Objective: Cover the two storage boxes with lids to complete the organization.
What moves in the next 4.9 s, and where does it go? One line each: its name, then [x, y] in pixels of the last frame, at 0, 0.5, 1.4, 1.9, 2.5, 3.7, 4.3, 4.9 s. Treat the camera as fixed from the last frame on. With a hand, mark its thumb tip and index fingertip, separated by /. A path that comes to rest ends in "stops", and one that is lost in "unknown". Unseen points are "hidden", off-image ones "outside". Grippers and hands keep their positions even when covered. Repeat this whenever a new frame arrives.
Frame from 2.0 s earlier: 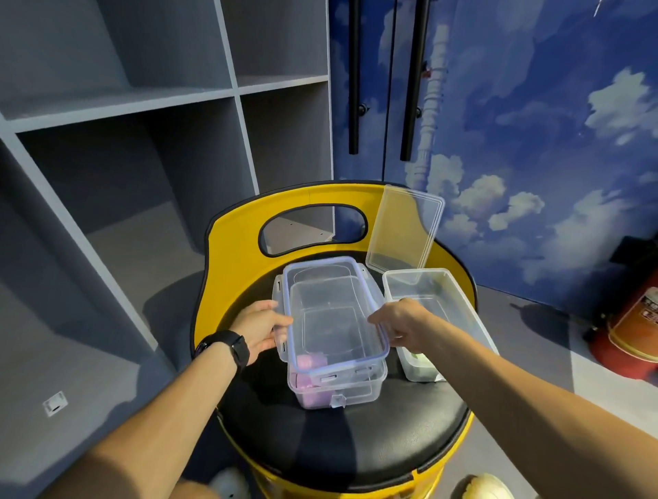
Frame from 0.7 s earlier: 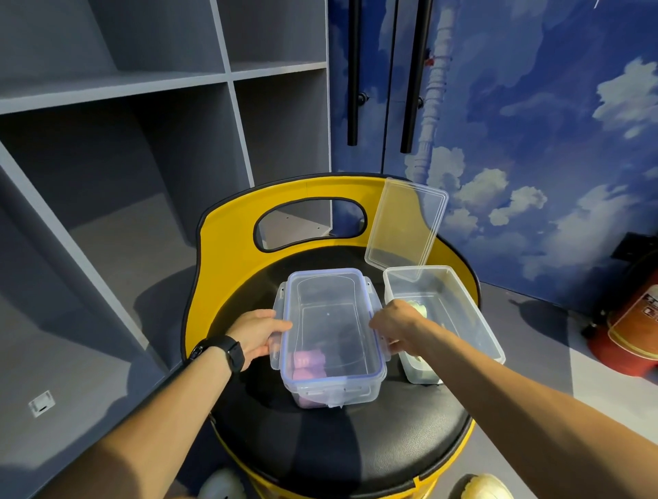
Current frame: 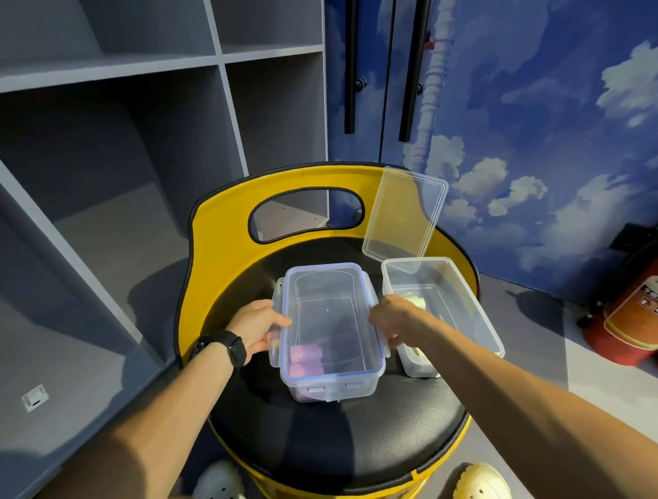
clear lid with blue rim: [329, 322] [329, 321] [329, 321] [324, 320] [327, 321] [326, 321] [327, 321] [259, 329]
clear box holding pink rolls: [330, 339] [330, 339] [330, 339] [330, 339] [330, 339] [330, 339] [329, 337] [265, 345]
left hand: [290, 324]/[280, 302] [289, 314]/[284, 315] [284, 318]/[290, 314] [314, 276]/[303, 257] [324, 271]/[309, 260] [321, 264]/[308, 252] [318, 310]/[303, 287] [249, 320]/[237, 296]
right hand: [373, 318]/[371, 321] [371, 314]/[370, 317] [364, 314]/[363, 318] [332, 396]/[314, 310] [331, 394]/[316, 313] [322, 369]/[323, 301] [333, 325]/[332, 304] [260, 338]/[270, 316]

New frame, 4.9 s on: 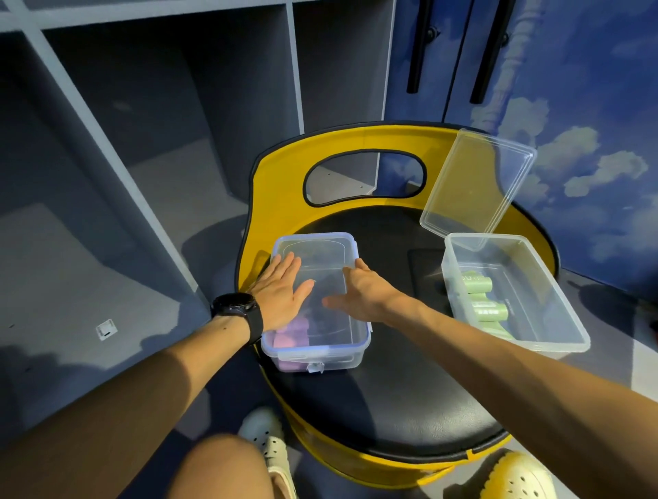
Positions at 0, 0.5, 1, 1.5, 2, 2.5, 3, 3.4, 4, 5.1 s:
clear lid with blue rim: [316, 290] [312, 293] [302, 290] stops
clear box holding pink rolls: [317, 307] [312, 308] [302, 304] stops
plain clear lid: [478, 185] [478, 185] [478, 185] [478, 185] [478, 185] [478, 185] [478, 185] [475, 190] [482, 176] [453, 231]
clear box holding green rolls: [509, 294] [509, 294] [509, 294] [503, 299] [449, 296] [435, 298] stops
left hand: [308, 280]/[295, 256] [316, 264]/[306, 244] [457, 269]/[445, 245] [470, 278]/[458, 256] [416, 274]/[410, 253] [409, 262]/[398, 242] [433, 198]/[424, 191] [439, 185]/[436, 184] [431, 171]/[434, 181] [405, 227]/[409, 229]
right hand: [320, 299]/[328, 278] [328, 282]/[341, 271] [502, 264]/[503, 272] [563, 291]/[557, 295] [512, 291]/[501, 295] [494, 278]/[493, 291] [504, 225]/[505, 237] [503, 214]/[502, 226] [512, 200]/[506, 208] [487, 230]/[486, 229]

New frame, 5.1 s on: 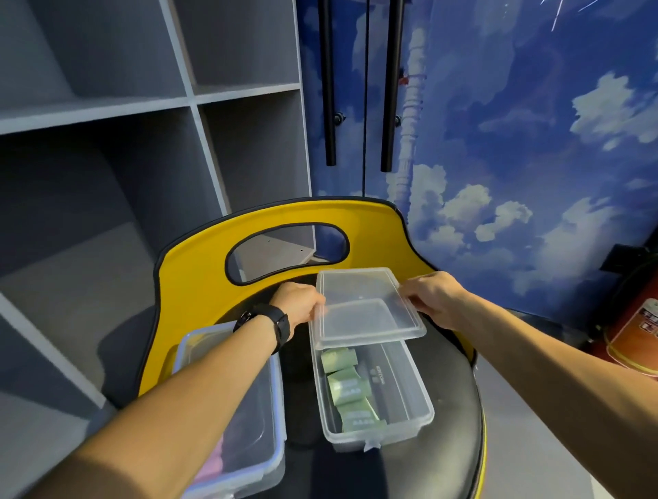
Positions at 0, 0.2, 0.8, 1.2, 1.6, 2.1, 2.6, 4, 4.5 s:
plain clear lid: [365, 306] [366, 324] [367, 363] stops
left hand: [321, 305]/[327, 306] [325, 320]/[323, 320] [321, 358]/[319, 358] [324, 359]/[319, 357] [326, 357]/[320, 357] [331, 416]/[324, 414] [334, 426]/[328, 429] [323, 311]/[317, 305] [319, 313]/[315, 307]
right hand: [399, 298]/[398, 296] [402, 312]/[397, 311] [410, 335]/[402, 330] [411, 337]/[402, 332] [408, 340]/[401, 340] [426, 401]/[422, 400] [433, 410]/[423, 401] [379, 300]/[382, 302] [379, 304]/[384, 295]

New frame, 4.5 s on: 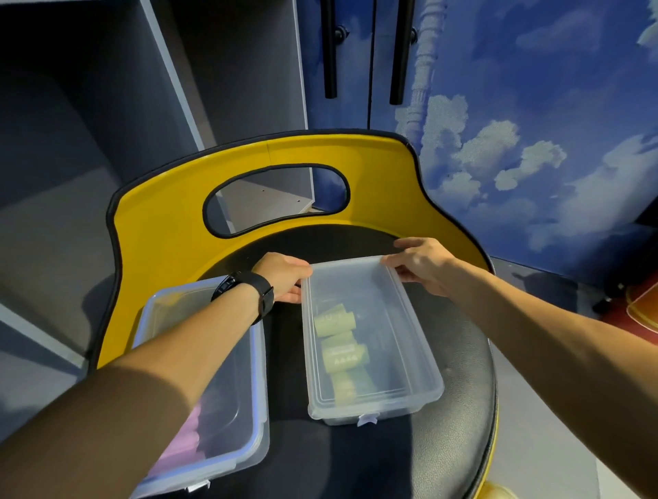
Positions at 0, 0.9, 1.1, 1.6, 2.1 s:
clear lid with blue rim: [195, 372] [195, 372] [195, 372] [191, 376] [234, 356]
clear box holding pink rolls: [202, 388] [202, 388] [202, 388] [200, 392] [240, 373]
plain clear lid: [367, 332] [363, 332] [363, 332] [358, 333] [354, 335]
left hand: [311, 271]/[308, 264] [344, 306]/[325, 279] [346, 305]/[326, 278] [216, 350]/[194, 313] [259, 335]/[237, 298]
right hand: [383, 260]/[388, 250] [364, 311]/[374, 279] [361, 311]/[374, 279] [322, 343]/[341, 295] [323, 345]/[340, 296]

